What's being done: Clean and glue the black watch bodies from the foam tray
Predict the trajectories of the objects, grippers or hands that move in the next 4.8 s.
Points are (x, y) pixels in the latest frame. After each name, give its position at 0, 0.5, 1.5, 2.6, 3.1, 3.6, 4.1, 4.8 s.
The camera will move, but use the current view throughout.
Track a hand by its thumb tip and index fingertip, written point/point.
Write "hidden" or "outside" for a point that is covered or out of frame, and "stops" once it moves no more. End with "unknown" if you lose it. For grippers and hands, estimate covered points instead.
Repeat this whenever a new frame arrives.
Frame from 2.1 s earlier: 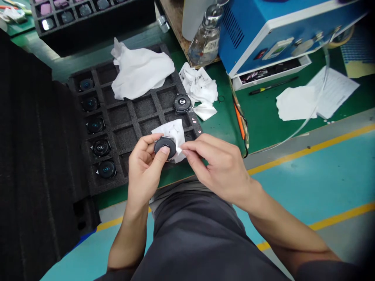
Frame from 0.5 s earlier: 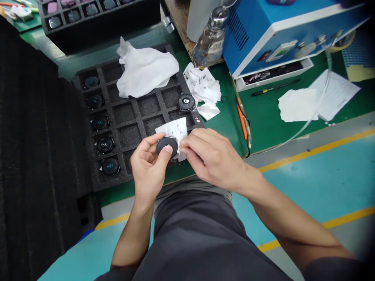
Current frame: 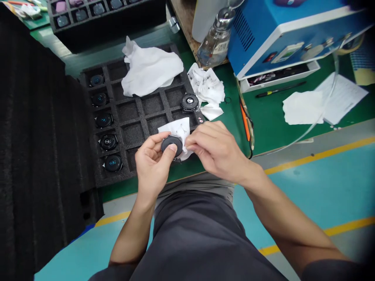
black round watch body: (172, 146) (162, 143) (177, 140) (180, 143) (177, 140) (176, 142) (177, 147) (166, 142)
thin wooden toothpick: (185, 146) (184, 146) (217, 156) (195, 150) (190, 142) (187, 142) (190, 150) (200, 148)
left hand: (176, 143)/(168, 134) (167, 140)/(160, 133) (184, 141)/(175, 131) (187, 140)/(181, 132) (186, 140)/(173, 133) (184, 140)/(171, 133) (186, 142)/(176, 136) (170, 138)/(165, 132)
right hand: (191, 144)/(190, 152) (188, 145)/(188, 151) (221, 160)/(216, 150) (200, 151)/(197, 152) (197, 142)/(194, 147) (194, 142)/(191, 144) (200, 144)/(192, 150) (206, 144)/(203, 152)

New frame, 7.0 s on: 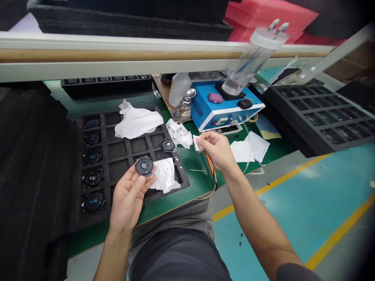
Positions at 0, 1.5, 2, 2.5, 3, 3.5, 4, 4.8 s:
black round watch body: (144, 166) (147, 172) (143, 175) (143, 173) (144, 178) (151, 180) stops
small folded white wipe: (197, 143) (148, 164) (141, 172) (154, 162) (157, 169) (156, 176) (167, 172) (165, 163)
left hand: (147, 173)/(145, 163) (149, 180)/(150, 165) (147, 179)/(148, 166) (139, 180)/(138, 163) (149, 182)/(144, 174) (157, 182)/(153, 171) (156, 181)/(150, 171) (156, 182)/(154, 171)
right hand: (196, 136)/(197, 140) (149, 160)/(147, 166) (149, 167)/(146, 172) (156, 159)/(154, 163) (161, 170)/(156, 172) (158, 173)/(155, 177) (171, 170)/(168, 175) (171, 162)/(166, 165)

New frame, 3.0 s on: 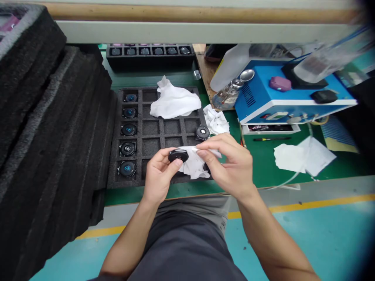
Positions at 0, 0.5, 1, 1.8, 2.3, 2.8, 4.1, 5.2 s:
black round watch body: (178, 155) (184, 159) (183, 157) (184, 159) (176, 166) (174, 165) (178, 162) (180, 160)
small folded white wipe: (195, 149) (191, 156) (201, 155) (203, 145) (179, 157) hidden (182, 154) (185, 152)
left hand: (183, 160)/(177, 151) (189, 163)/(186, 151) (189, 162)/(184, 150) (187, 162)/(188, 151) (182, 165)/(187, 155) (181, 167)/(169, 161) (185, 161)/(182, 162) (182, 160)/(186, 156)
right hand: (200, 150)/(195, 151) (195, 154)/(191, 157) (206, 154)/(201, 158) (210, 145)/(204, 147) (190, 165)/(180, 163) unknown

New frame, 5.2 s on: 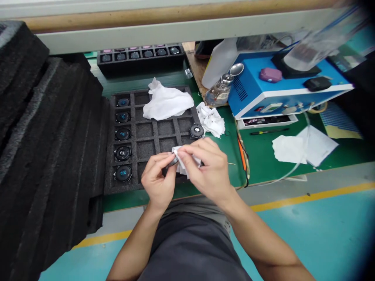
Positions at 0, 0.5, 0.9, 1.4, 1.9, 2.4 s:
black round watch body: (173, 162) (173, 160) (176, 159) (174, 169) (167, 166) (175, 160)
small folded white wipe: (178, 154) (190, 147) (192, 149) (175, 165) (184, 152) (181, 154)
left hand: (176, 162)/(178, 158) (178, 162)/(173, 155) (181, 162)/(176, 158) (181, 168)/(177, 164) (173, 167)/(161, 164) (182, 161)/(175, 158)
right hand: (183, 152)/(179, 155) (195, 146)/(192, 150) (198, 152)/(192, 154) (187, 164)/(174, 165) (184, 155)/(181, 154) (187, 154)/(182, 155)

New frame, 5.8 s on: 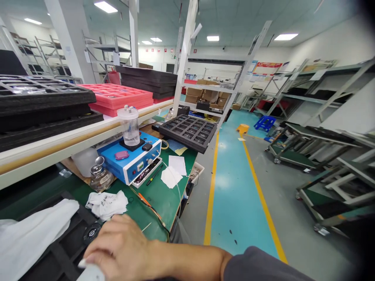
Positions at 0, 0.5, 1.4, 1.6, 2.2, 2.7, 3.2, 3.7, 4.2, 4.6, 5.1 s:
thin wooden toothpick: (146, 227) (146, 227) (146, 239) (145, 242) outside outside outside outside outside outside outside
small folded white wipe: (84, 264) (148, 197) (152, 206) stops
right hand: (80, 266)/(87, 258) (150, 193)/(146, 193) (145, 234)/(146, 236) (148, 236)/(150, 241) outside outside outside outside outside outside outside

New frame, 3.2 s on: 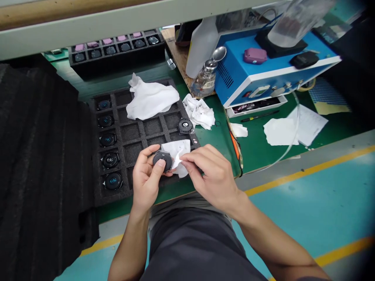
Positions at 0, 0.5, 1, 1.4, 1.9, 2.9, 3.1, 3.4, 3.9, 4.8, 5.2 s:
black round watch body: (162, 161) (166, 163) (162, 162) (160, 158) (165, 156) (155, 149) (162, 149) (161, 155) (159, 156) (155, 157) (159, 157)
thin wooden toothpick: (179, 159) (178, 160) (186, 167) (186, 164) (180, 161) (194, 166) stops
small folded white wipe: (238, 130) (238, 130) (238, 130) (238, 130) (238, 130) (239, 128) (232, 126) (186, 148) (166, 147) (165, 151) (174, 141)
left hand: (165, 159)/(159, 147) (171, 161)/(163, 149) (164, 160)/(156, 149) (166, 163)/(155, 148) (176, 167)/(159, 146) (162, 151)/(148, 140) (170, 151)/(158, 142) (169, 154)/(158, 149) (166, 156)/(157, 148) (162, 156)/(154, 146) (165, 156)/(160, 147)
right hand: (186, 162)/(180, 163) (184, 160)/(178, 162) (190, 168)/(185, 170) (190, 164)/(185, 167) (185, 161)/(181, 163) (244, 127)/(242, 121) (237, 124)/(236, 126) (195, 149)/(191, 152) (170, 146)/(168, 151) (168, 148)/(167, 154) (174, 136)/(172, 140)

